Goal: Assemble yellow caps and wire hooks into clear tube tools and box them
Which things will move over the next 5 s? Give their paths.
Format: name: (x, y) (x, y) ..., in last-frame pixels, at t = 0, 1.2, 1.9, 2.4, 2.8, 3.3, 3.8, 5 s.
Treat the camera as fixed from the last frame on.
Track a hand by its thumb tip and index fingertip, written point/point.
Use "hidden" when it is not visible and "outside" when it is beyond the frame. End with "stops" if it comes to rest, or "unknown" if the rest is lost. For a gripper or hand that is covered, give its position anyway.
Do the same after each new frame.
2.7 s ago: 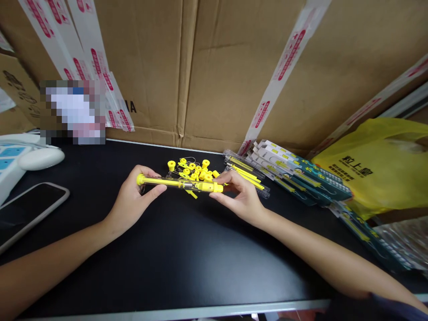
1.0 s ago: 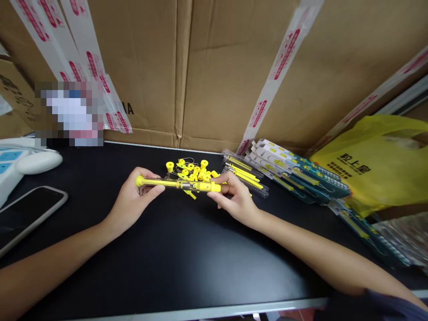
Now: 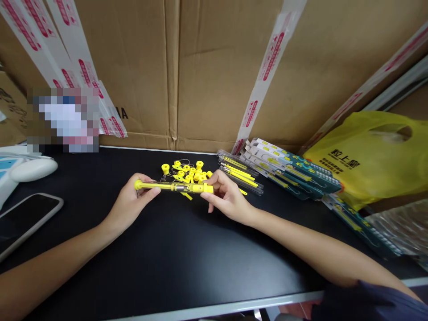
clear tube spring scale with yellow caps: (174, 186) (182, 193) (176, 206) (176, 207) (158, 176) (160, 179) (157, 182) (150, 185)
left hand: (161, 186)/(152, 184) (170, 207)/(173, 196) (175, 216)/(177, 206) (177, 217)/(180, 207) (160, 183)/(160, 179) (163, 187)/(161, 182) (159, 184)/(157, 185) (153, 182)/(153, 184)
right hand: (202, 196)/(210, 189) (207, 178)/(206, 171) (205, 180)/(200, 186) (206, 182)/(200, 186) (203, 191)/(199, 187) (207, 186)/(203, 186) (206, 186)/(202, 182) (185, 181)/(184, 181)

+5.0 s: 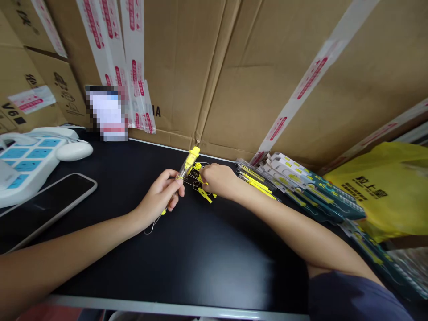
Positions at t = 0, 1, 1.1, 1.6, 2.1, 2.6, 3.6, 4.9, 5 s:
clear tube spring scale with yellow caps: (179, 181) (182, 185) (184, 186) (192, 199) (189, 200) (183, 211) (190, 217) (190, 222) (189, 218)
metal wire loop handle: hidden hidden (209, 174) (212, 176) (216, 178) (219, 181) (222, 183) stops
left hand: (183, 179)/(181, 181) (187, 183)/(185, 183) (189, 185)/(188, 184) (198, 200)/(198, 200) (197, 200)/(197, 199) (200, 197)/(190, 203) (215, 190)/(211, 196) (213, 190)/(209, 199) (212, 188)/(207, 198)
right hand: (206, 182)/(204, 182) (208, 181)/(203, 180) (214, 177)/(208, 177) (221, 182)/(215, 183) (218, 180)/(213, 183) (220, 186)/(219, 186) (218, 185)/(218, 187) (215, 194)/(215, 181) (214, 190)/(219, 178)

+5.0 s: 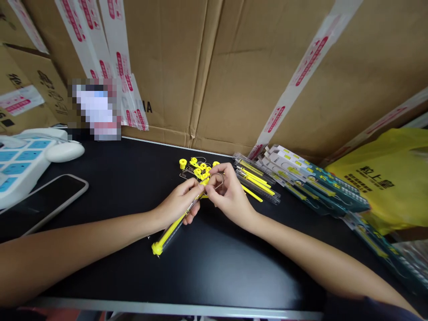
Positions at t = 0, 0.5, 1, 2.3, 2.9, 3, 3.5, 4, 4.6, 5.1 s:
clear tube spring scale with yellow caps: (181, 217) (181, 215) (181, 213) (183, 206) (189, 200) (190, 202) (189, 207) (189, 205) (215, 177) (216, 180)
metal wire loop handle: (217, 181) (214, 178) (214, 172) (219, 172) (220, 179) (223, 186) (224, 196) (213, 196) (224, 164) (222, 164)
left hand: (205, 185)/(200, 195) (203, 182)/(198, 193) (202, 179)/(199, 195) (200, 179)/(195, 202) (206, 182)/(204, 179) (207, 182)/(203, 183) (212, 191)/(203, 192) (212, 188)/(202, 189) (215, 190)/(213, 192) (217, 199)/(211, 191)
right hand: (206, 188)/(211, 175) (201, 184)/(210, 187) (203, 182)/(212, 183) (215, 174)/(221, 179) (215, 177)/(212, 176) (216, 174)/(212, 179) (214, 187)/(217, 188) (211, 188)/(212, 182) (232, 155)/(226, 151) (228, 156)/(220, 153)

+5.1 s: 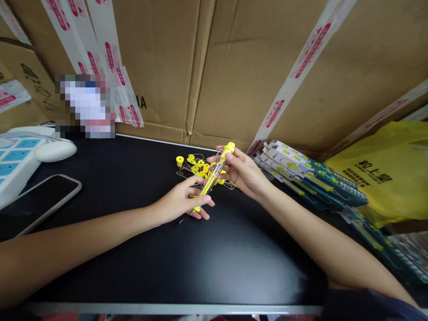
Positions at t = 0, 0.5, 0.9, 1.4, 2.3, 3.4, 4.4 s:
clear tube spring scale with yellow caps: (213, 177) (222, 177) (227, 173) (233, 168) (224, 178) (216, 195) (186, 199)
metal wire loop handle: (219, 161) (226, 155) (232, 150) (234, 148) (225, 155) (226, 175) hidden
left hand: (214, 198)/(209, 188) (213, 225)/(217, 206) (213, 221)/(206, 226) (214, 245)/(198, 253) (215, 236)/(198, 247) (207, 193)/(214, 173) (207, 181)/(209, 179)
right hand: (226, 153)/(218, 149) (232, 148)/(224, 144) (240, 142)/(229, 139) (242, 139)/(235, 137) (234, 146)/(228, 144) (231, 168)/(225, 160) (282, 165)/(290, 154)

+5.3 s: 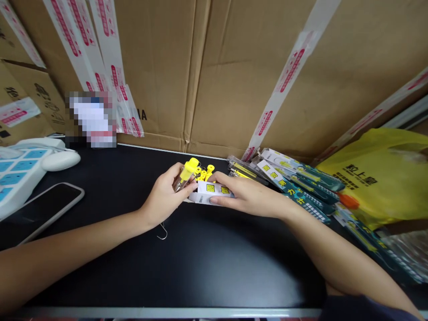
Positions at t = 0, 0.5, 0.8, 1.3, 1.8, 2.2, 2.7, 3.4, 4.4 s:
clear tube spring scale with yellow caps: (175, 188) (175, 187) (176, 187) (179, 195) (181, 203) (184, 205) (199, 193) (217, 183) hidden
long teal and white product box: (246, 196) (246, 193) (242, 197) (244, 198) (254, 184) (248, 200) (256, 196) (263, 192) (239, 213)
left hand: (199, 183)/(190, 181) (200, 182)/(196, 170) (202, 187)/(195, 180) (206, 193)/(198, 189) (207, 205)/(201, 203) (200, 211)/(204, 190) (202, 204)/(209, 172) (192, 180)/(188, 176) (199, 205)/(198, 208)
right hand: (213, 202)/(211, 189) (211, 190)/(206, 177) (201, 203)/(204, 173) (203, 199)/(209, 186) (213, 202)/(212, 189) (205, 214)/(203, 202) (215, 200)/(210, 191) (222, 192)/(215, 180) (202, 211)/(200, 195)

